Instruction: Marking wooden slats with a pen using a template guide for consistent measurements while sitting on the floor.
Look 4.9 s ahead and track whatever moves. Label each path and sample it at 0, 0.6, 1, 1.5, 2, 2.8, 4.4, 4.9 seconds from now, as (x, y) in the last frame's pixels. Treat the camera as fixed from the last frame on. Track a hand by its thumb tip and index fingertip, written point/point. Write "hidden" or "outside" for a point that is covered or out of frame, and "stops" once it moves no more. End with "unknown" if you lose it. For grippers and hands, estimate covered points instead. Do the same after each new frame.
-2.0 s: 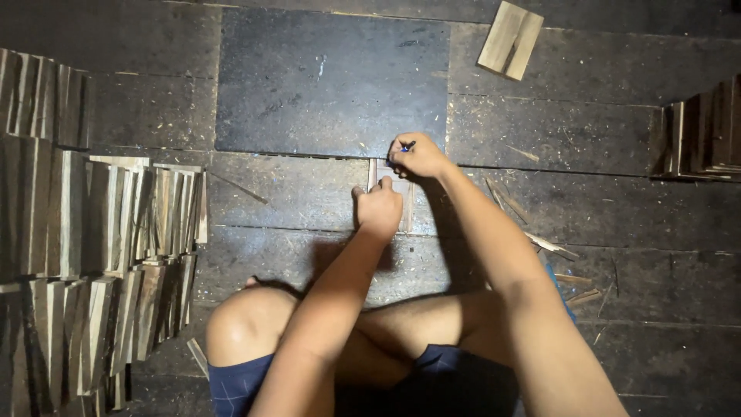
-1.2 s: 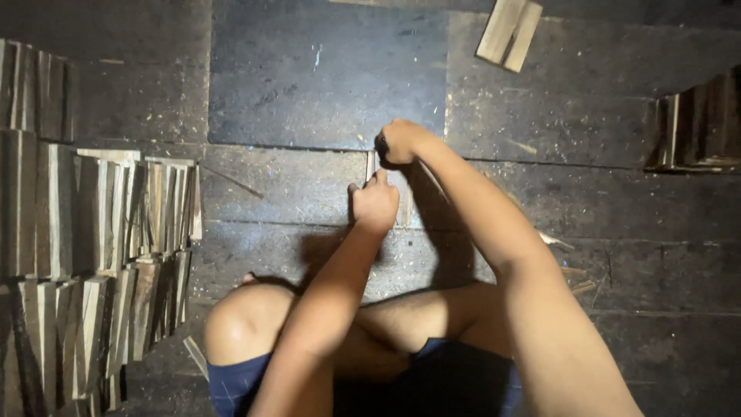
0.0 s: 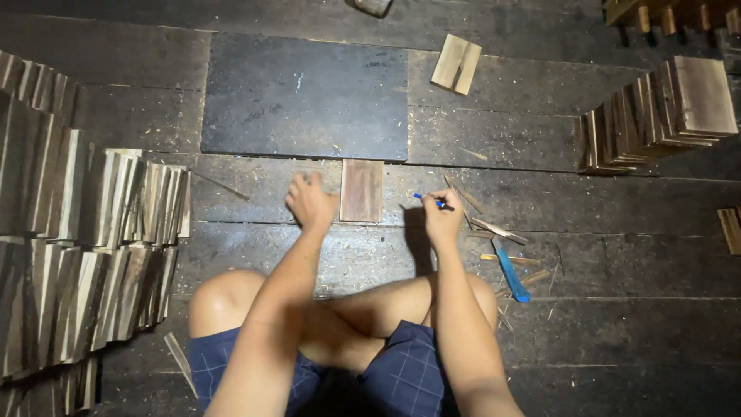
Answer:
blue pen: (434, 202) (451, 198) (417, 223) (401, 238) (395, 238) (396, 235) (471, 160) (677, 74)
reddish-brown wooden slat: (361, 191) (375, 202) (363, 257) (289, 316) (206, 380) (181, 394) hidden hidden
left hand: (337, 195)/(322, 179) (377, 208)/(367, 195) (345, 258)/(345, 233) (281, 333)/(259, 275) (211, 396)/(178, 338) (156, 390)/(139, 359) unknown
right hand: (426, 196)/(430, 196) (445, 190)/(445, 191) (404, 214)/(405, 221) (388, 238)/(394, 239) (382, 241)/(386, 238) (380, 238)/(384, 235) (456, 168)/(468, 154) (624, 86)/(687, 64)

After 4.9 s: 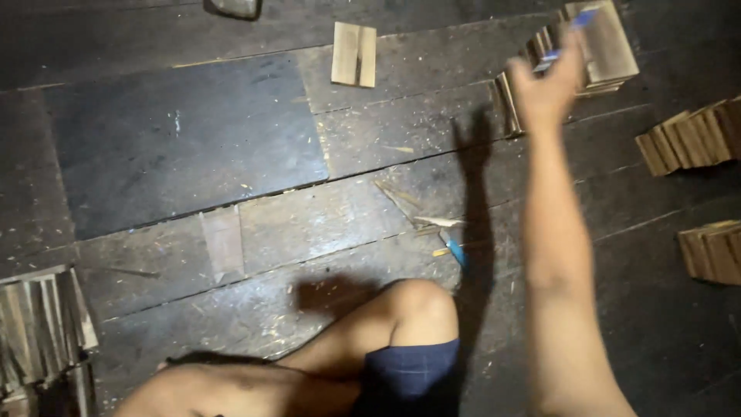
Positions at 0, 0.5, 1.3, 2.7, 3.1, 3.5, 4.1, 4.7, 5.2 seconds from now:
blue pen: (564, 42) (653, 49) (304, 239) (319, 233) (312, 235) (311, 241) (312, 240) (340, 214) (323, 211)
translucent notched template: (223, 243) (223, 243) (223, 244) (291, 233) (289, 231) (292, 228) stops
brown wooden slat with pale edge: (604, 44) (602, 44) (290, 232) stops
right hand: (518, 61)/(571, 30) (581, 76)/(659, 36) (280, 275)/(300, 229) (308, 260)/(311, 219) (306, 263)/(305, 223) (305, 261)/(303, 234) (306, 261)/(303, 234) (334, 205)/(330, 204) (317, 213)/(318, 209)

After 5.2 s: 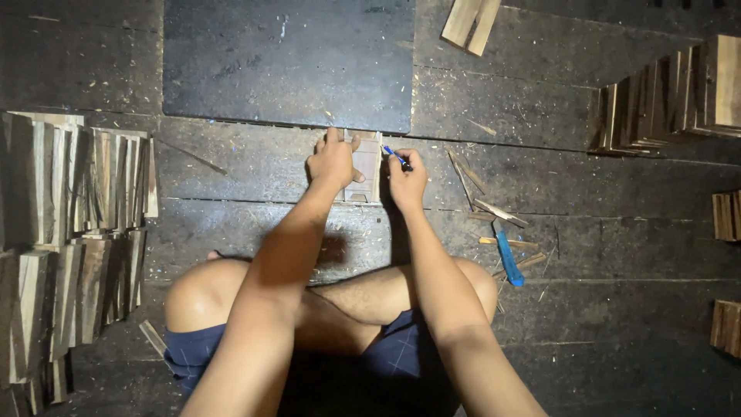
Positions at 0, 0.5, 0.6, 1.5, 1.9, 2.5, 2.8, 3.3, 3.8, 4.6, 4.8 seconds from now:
blue pen: (397, 158) (391, 147) (393, 170) (393, 185) (396, 171) (392, 163) (399, 128) (379, 207) (368, 209) stops
right hand: (391, 157)/(393, 154) (385, 146)/(387, 144) (383, 170)/(385, 169) (382, 187)/(382, 184) (386, 176)/(386, 174) (383, 175)/(381, 172) (388, 135)/(391, 134) (374, 211)/(376, 207) (361, 205)/(366, 208) stops

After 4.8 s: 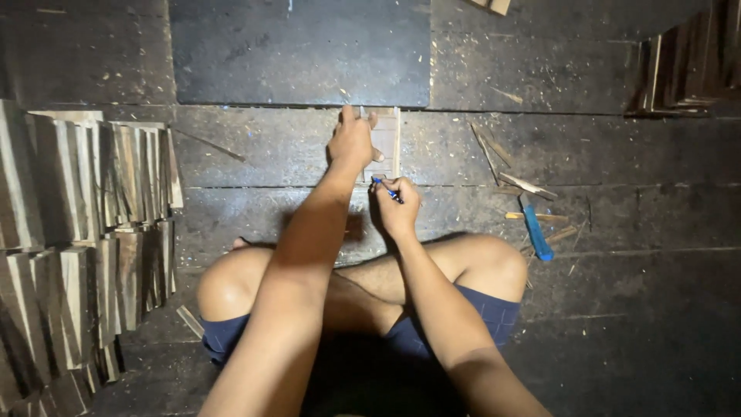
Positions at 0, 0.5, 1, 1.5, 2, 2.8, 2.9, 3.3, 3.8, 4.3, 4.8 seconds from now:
blue pen: (388, 189) (393, 189) (393, 191) (392, 189) (439, 186) (366, 149) (364, 150) (364, 132) (367, 126) (365, 141) (358, 89)
translucent notched template: (382, 147) (381, 147) (382, 147) (383, 146) (384, 146) (380, 119) (378, 118) hidden hidden hidden (390, 142)
left hand: (381, 158)/(374, 120) (381, 158)/(375, 120) (381, 159)/(375, 120) (381, 157)/(376, 118) (386, 138)/(380, 135) (411, 159)/(394, 140) (409, 162)/(393, 143) (411, 162)/(396, 142) (420, 165)/(408, 147) (428, 162)/(420, 150) (413, 158)/(398, 138)
right hand: (380, 185)/(386, 191) (386, 185)/(393, 193) (388, 183)/(395, 194) (387, 184)/(394, 192) (429, 179)/(435, 184) (361, 163)/(362, 154) (360, 163)/(363, 153) (361, 146)/(362, 138) (363, 140)/(360, 133) (360, 162)/(362, 153) (363, 106)/(362, 98)

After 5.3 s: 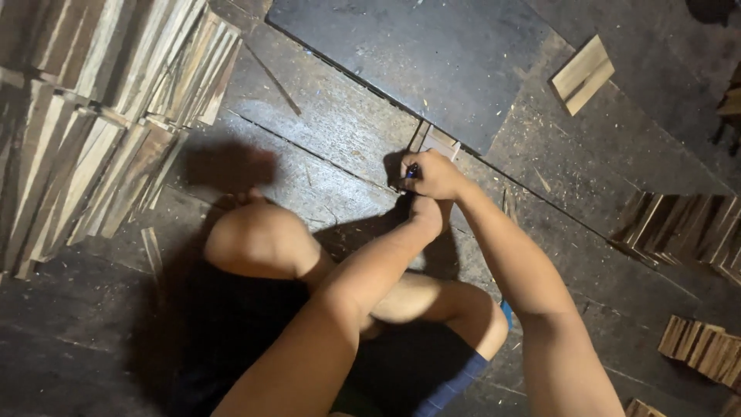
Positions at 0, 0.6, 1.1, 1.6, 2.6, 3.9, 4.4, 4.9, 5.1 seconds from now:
blue pen: (411, 173) (431, 114) (425, 147) (405, 184) (431, 120) (465, 146) stops
translucent notched template: (437, 148) (426, 171) (427, 172) (434, 156) (430, 169) stops
left hand: (440, 193)/(436, 180) (447, 189)/(432, 170) (445, 195)/(449, 183) (452, 187)/(448, 183) (445, 189)/(449, 182) (453, 207)/(440, 185) (445, 214)/(439, 190) (433, 223)/(446, 192) (434, 222)/(446, 191)
right hand: (401, 183)/(405, 176) (425, 133)/(422, 122) (417, 157)/(414, 150) (398, 199)/(398, 190) (424, 140)/(425, 128) (456, 147)/(465, 145) (448, 146)/(455, 143) stops

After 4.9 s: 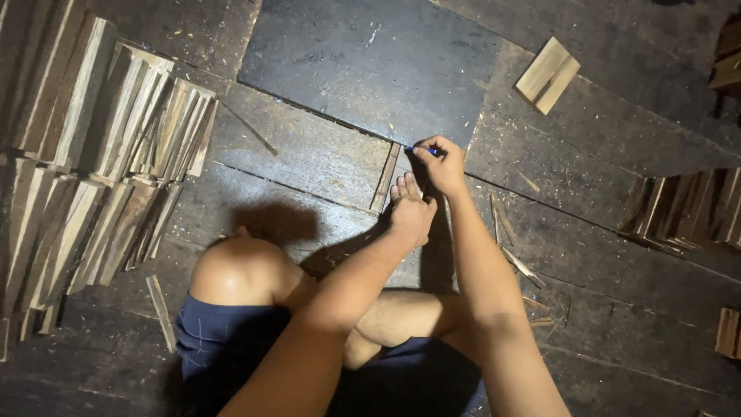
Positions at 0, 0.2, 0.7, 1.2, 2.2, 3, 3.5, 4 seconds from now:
blue pen: (425, 151) (427, 153) (426, 151) (430, 149) (445, 141) (429, 138) (446, 138) (427, 140)
right hand: (414, 150)/(420, 148) (415, 150)/(420, 148) (415, 150)/(420, 146) (415, 148)/(419, 145) (433, 154)/(433, 151) (427, 155)/(426, 151) (432, 149)/(434, 147) (415, 143)/(418, 141)

